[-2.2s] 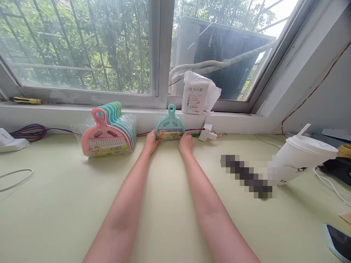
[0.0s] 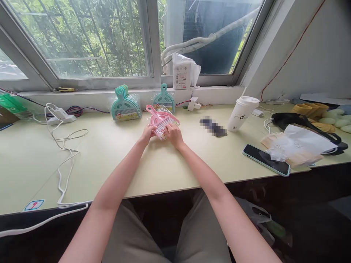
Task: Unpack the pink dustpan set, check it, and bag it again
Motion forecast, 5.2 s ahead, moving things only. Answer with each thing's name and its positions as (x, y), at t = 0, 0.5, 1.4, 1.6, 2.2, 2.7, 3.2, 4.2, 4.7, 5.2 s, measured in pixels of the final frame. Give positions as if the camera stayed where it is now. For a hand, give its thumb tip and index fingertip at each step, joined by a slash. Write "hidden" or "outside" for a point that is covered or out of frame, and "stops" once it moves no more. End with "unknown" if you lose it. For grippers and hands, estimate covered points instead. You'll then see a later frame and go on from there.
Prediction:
pink dustpan: (163, 121) (164, 122) (170, 122) (162, 124) (151, 123) (167, 129) (165, 130) (163, 141) stops
small pink brush with white bristles: (161, 123) (163, 123) (169, 122) (161, 126) (151, 126) (170, 125) (169, 128) (187, 138) (186, 137) (175, 141)
colorful paper label card: (166, 129) (168, 129) (175, 125) (170, 129) (184, 124) (180, 126) stops
clear plastic bag: (163, 125) (163, 127) (115, 131) stops
left hand: (157, 127)/(157, 123) (157, 127)/(161, 126) (136, 121)/(126, 118) (162, 126)/(158, 122) (144, 122)/(144, 119) (165, 132)/(163, 122) (160, 131)/(161, 119) (149, 131)/(146, 135) (147, 130)/(147, 135) (155, 135)/(154, 143)
right hand: (165, 127)/(164, 130) (171, 127)/(172, 125) (176, 125)/(178, 124) (169, 127)/(171, 127) (181, 123)/(176, 125) (167, 124)/(169, 123) (169, 124)/(172, 124) (183, 133)/(186, 133) (183, 134)/(186, 132) (171, 134)/(173, 135)

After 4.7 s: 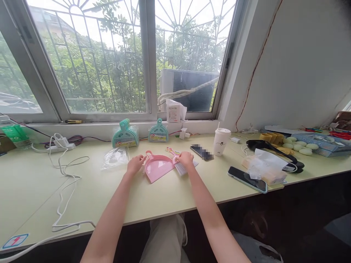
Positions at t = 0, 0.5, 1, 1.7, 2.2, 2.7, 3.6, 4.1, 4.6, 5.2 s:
pink dustpan: (158, 167) (159, 169) (166, 169) (169, 166) (168, 165) (168, 165) (144, 150) (145, 150) (158, 154) (156, 152)
small pink brush with white bristles: (180, 163) (170, 166) (169, 167) (170, 164) (169, 162) (169, 163) (143, 150) (144, 151) (156, 154) (155, 152)
colorful paper label card: (174, 152) (174, 152) (174, 152) (174, 152) (174, 152) (174, 152) (170, 153) (171, 160) (158, 160) (158, 158)
left hand: (146, 156)/(145, 161) (152, 160)/(151, 168) (152, 163)/(156, 161) (154, 165)/(158, 164) (154, 164)/(157, 165) (154, 166)/(158, 166) (141, 154)/(139, 151) (139, 153)/(139, 151) (151, 152)/(152, 153) (155, 158)/(152, 149)
right hand: (177, 159)/(180, 158) (166, 160)/(168, 160) (161, 164)/(162, 164) (163, 163)/(162, 164) (163, 162)/(162, 163) (163, 163)/(162, 165) (174, 158)/(173, 156) (169, 162)/(171, 158) (157, 160)/(157, 150) (155, 160)/(157, 150)

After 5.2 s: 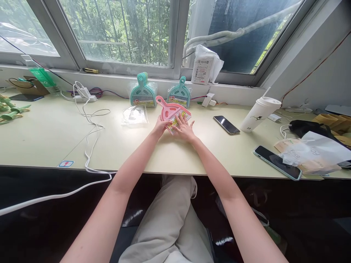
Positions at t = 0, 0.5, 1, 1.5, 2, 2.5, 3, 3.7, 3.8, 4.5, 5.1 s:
pink dustpan: (174, 115) (177, 114) (178, 116) (182, 120) (180, 120) (180, 119) (181, 110) stops
small pink brush with white bristles: (173, 115) (176, 115) (177, 117) (181, 120) (179, 120) (178, 119) (180, 110) stops
colorful paper label card: (178, 121) (182, 120) (184, 120) (188, 123) (186, 123) (185, 123) (185, 116) (185, 115) (185, 115) (186, 117) (186, 119)
clear plastic bag: (135, 115) (135, 115) (140, 117) (153, 115) (154, 113) (158, 109) (162, 98) (171, 103) (171, 104) (174, 110) (176, 112)
left hand: (173, 121)/(170, 111) (175, 119)/(172, 111) (155, 124)/(157, 122) (158, 123)/(156, 120) (152, 118)/(153, 119) (163, 115)/(165, 113) (157, 107)/(153, 102) (174, 116)/(174, 105) (173, 115)/(173, 105) (180, 120)/(182, 115) (177, 123)/(180, 117)
right hand: (173, 124)/(175, 113) (179, 119)/(181, 118) (182, 120)/(184, 119) (186, 123)/(187, 120) (185, 124)/(186, 121) (183, 123)/(184, 120) (184, 116)/(187, 115) (183, 115)/(186, 114) (183, 116)/(186, 114) (184, 116)/(187, 115) (185, 119)/(186, 118)

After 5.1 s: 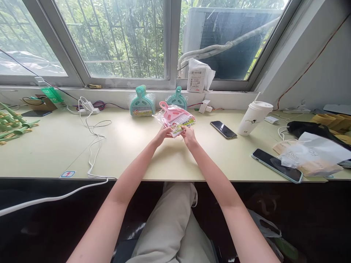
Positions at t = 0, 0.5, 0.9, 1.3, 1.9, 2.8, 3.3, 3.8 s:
pink dustpan: (177, 118) (179, 118) (182, 115) (178, 118) (178, 118) (169, 123) (171, 125) (173, 125)
small pink brush with white bristles: (176, 119) (178, 118) (181, 116) (177, 119) (177, 118) (168, 123) (171, 125) (173, 125)
colorful paper label card: (182, 126) (183, 124) (187, 122) (182, 125) (181, 124) (171, 128) (173, 131) (174, 134)
clear plastic bag: (172, 120) (176, 119) (179, 116) (177, 119) (176, 119) (169, 125) (171, 127) (173, 128)
left hand: (173, 131)/(177, 124) (178, 130)/(179, 122) (178, 127)/(182, 124) (175, 129)/(177, 125) (173, 128)/(175, 122) (163, 129)/(165, 127) (165, 130)/(166, 130) (167, 128)/(169, 131)

